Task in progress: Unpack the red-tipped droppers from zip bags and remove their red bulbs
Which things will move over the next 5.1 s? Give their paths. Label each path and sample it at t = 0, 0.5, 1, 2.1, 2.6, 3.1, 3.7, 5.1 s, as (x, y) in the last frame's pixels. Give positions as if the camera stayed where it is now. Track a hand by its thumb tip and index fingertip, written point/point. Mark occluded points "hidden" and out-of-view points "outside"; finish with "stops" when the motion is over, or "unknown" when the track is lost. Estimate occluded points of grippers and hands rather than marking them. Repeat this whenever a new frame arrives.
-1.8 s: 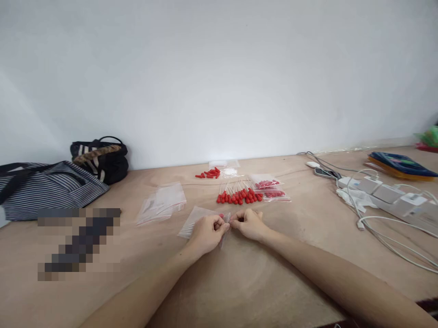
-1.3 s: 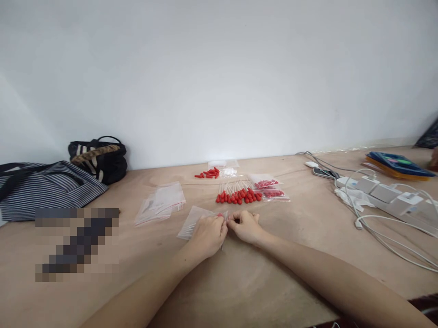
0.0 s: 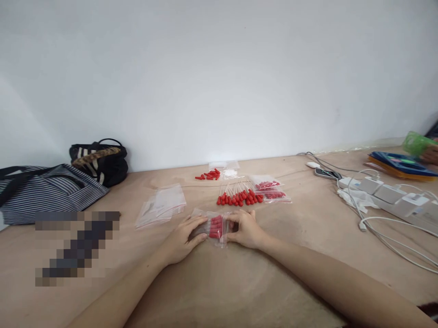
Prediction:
first bunch of red-tipped droppers: (211, 232) (211, 232) (225, 231) (243, 193) (217, 196) (220, 196) stops
left hand: (205, 234)/(209, 219) (205, 234)/(209, 220) (202, 235)/(208, 220) (202, 215)/(204, 210) (208, 206)/(210, 195) (216, 204)/(215, 194) (217, 201)/(213, 195) (204, 239)/(210, 224)
right hand: (219, 241)/(220, 226) (217, 241)/(220, 231) (230, 238)/(228, 230) (234, 199)/(240, 205) (210, 195)/(216, 192) (225, 194)/(228, 192) (229, 193)/(229, 191) (223, 244)/(221, 232)

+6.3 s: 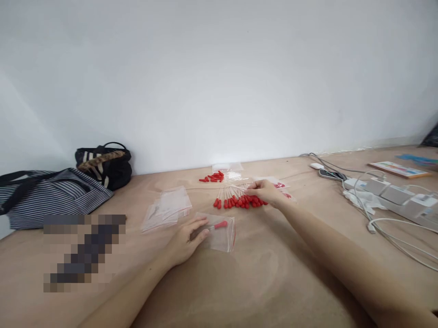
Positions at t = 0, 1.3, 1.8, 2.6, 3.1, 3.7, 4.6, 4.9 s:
red-tipped dropper: (216, 227) (216, 227) (216, 227) (216, 227) (216, 227) (227, 225) (234, 197) hidden
left hand: (208, 230)/(211, 222) (221, 189)/(220, 189) (221, 190)/(219, 191) (221, 193)/(221, 193) (211, 230)/(213, 214) (214, 237)/(219, 221) (202, 238)/(198, 223) (200, 239)/(196, 220)
right hand: (246, 193)/(248, 196) (246, 211)/(252, 220) (251, 212)/(257, 221) (251, 215)/(255, 223) (232, 229)/(231, 228) (232, 225)/(234, 224) (232, 197)/(234, 200) (230, 203)/(234, 207)

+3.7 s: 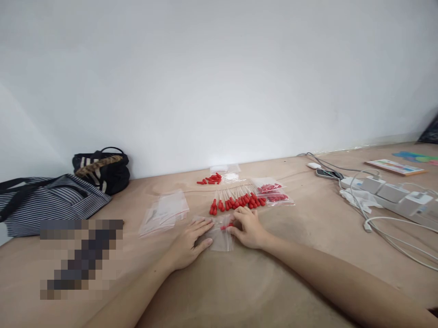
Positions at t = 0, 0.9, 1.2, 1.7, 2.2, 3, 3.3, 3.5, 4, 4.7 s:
clear zip bag: (214, 233) (209, 234) (207, 234) (171, 211) (170, 205) stops
clear zip bag: (267, 185) (267, 185) (267, 185) (267, 185) (268, 186) (233, 227) (224, 237) (226, 239) (213, 237) (211, 243)
red-tipped dropper: (222, 228) (231, 199) hidden hidden hidden hidden hidden hidden hidden hidden
left hand: (211, 240)/(216, 223) (199, 241)/(195, 226) (197, 242)/(193, 223) (160, 201)/(161, 192) (180, 207)/(177, 199) (205, 232)/(211, 223) (222, 253)/(231, 239) (228, 253)/(233, 242) (235, 249)/(234, 250) (235, 247)/(234, 252)
right hand: (229, 227)/(231, 226) (229, 199)/(231, 202) (227, 205)/(231, 209) (265, 200)/(264, 201) (270, 182)/(278, 183) (240, 214)/(241, 209) (234, 228)/(232, 225) (248, 244)/(239, 232) (240, 236)/(235, 241) (239, 241)/(240, 245)

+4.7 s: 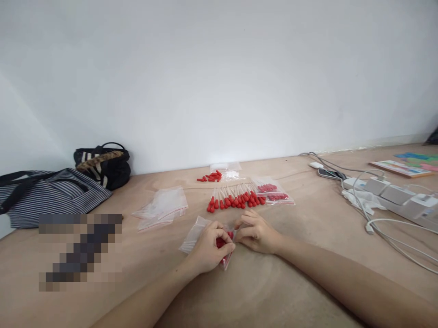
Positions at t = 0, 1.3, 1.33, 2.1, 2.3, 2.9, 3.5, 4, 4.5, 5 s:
clear zip bag: (207, 241) (212, 236) (212, 236) (219, 238) (219, 237) (218, 242) (224, 238) (224, 238) (218, 231) (219, 230)
red-tipped dropper: hidden hidden hidden hidden hidden (225, 232) (230, 227) (234, 227) (257, 207) (247, 187)
left hand: (232, 245)/(231, 250) (221, 241)/(222, 240) (220, 245)/(224, 238) (212, 249)/(216, 237) (214, 250)/(216, 238) (212, 249)/(215, 238) (209, 244)/(211, 238) (208, 243)/(209, 239) (202, 242)/(204, 231) (207, 245)/(217, 231)
right hand: (237, 239)/(237, 243) (236, 242)/(237, 240) (236, 244)/(238, 240) (232, 239)/(230, 225) (232, 238)/(227, 223) (229, 236)/(233, 231) (236, 231)/(239, 230) (237, 236)/(240, 231) (260, 213)/(260, 209) (253, 188)/(254, 187)

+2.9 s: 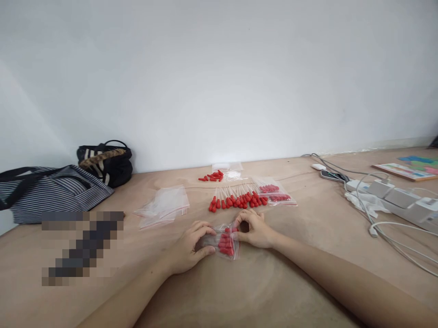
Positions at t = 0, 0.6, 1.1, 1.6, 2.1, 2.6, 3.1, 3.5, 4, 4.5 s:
clear zip bag: (220, 241) (226, 238) (225, 238) (219, 231) (221, 230) (220, 230) (219, 229) stops
red-tipped dropper: (227, 231) (232, 227) (236, 227) (259, 208) (249, 187) (245, 195) hidden hidden hidden hidden
red-tipped dropper: hidden hidden hidden (255, 236) (255, 236) (255, 236) (266, 230) (256, 190) (259, 194) hidden
left hand: (214, 248)/(217, 238) (210, 243)/(213, 237) (209, 242)/(210, 238) (204, 241)/(205, 231) (209, 245)/(218, 230) (209, 245)/(218, 231) (208, 245)/(216, 230) (208, 244)/(215, 230) (208, 237)/(217, 230) (213, 238)/(216, 230)
right hand: (230, 236)/(235, 231) (238, 231)/(241, 230) (239, 236)/(241, 231) (262, 213)/(262, 210) (255, 189)/(256, 187) (236, 201)/(242, 201) (272, 233)/(269, 234) (255, 192)/(256, 193) (240, 233)/(237, 230) (232, 250)/(222, 234)

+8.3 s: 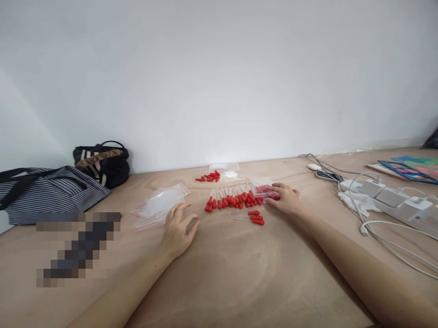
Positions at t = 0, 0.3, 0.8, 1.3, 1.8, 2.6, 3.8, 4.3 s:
clear zip bag: (264, 187) (262, 187) (258, 176) (208, 242) (214, 249) (202, 242) stops
left hand: (195, 220)/(197, 219) (196, 220)/(198, 221) (196, 218)/(196, 207) (207, 259)/(215, 236) (224, 259)/(222, 243) (223, 244)/(223, 252) (227, 240)/(220, 250) (226, 237)/(220, 246)
right hand: (267, 196)/(266, 189) (270, 192)/(269, 194) (273, 184)/(276, 186) (232, 233)/(228, 237) (234, 238)/(234, 241) (233, 236)/(232, 240) (231, 238)/(229, 242) (229, 239)/(230, 239)

